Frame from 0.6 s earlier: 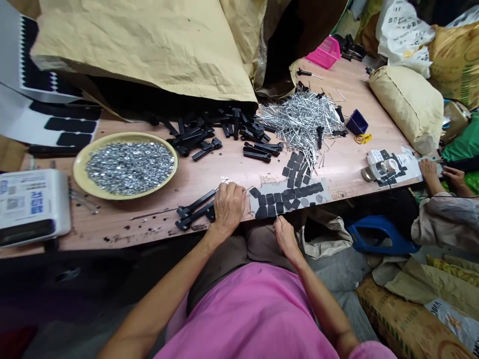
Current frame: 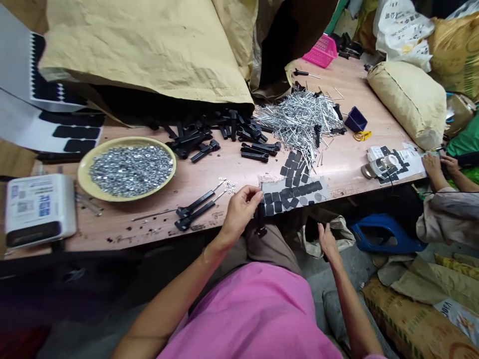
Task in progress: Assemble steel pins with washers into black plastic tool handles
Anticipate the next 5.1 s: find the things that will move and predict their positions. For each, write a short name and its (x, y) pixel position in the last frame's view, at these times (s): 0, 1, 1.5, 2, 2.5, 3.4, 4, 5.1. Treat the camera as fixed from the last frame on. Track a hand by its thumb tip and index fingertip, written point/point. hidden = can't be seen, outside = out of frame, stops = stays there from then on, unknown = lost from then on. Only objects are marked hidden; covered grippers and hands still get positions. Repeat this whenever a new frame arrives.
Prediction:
black plastic handle with steel pin: (260, 217) (295, 230) (274, 227) (283, 232) (278, 239) hidden hidden hidden
black plastic handle with steel pin: (195, 214) (195, 214) (195, 214) (195, 214) (195, 214) (249, 230) (274, 241) (295, 244)
left hand: (262, 193)/(261, 195) (265, 217)/(270, 224) unknown
right hand: (322, 222)/(317, 224) (293, 214)/(286, 220) (272, 223)/(270, 231) (270, 220)/(269, 225) (274, 222)/(273, 228) (253, 214)/(247, 210) (271, 220)/(269, 227) (288, 226)/(287, 234)

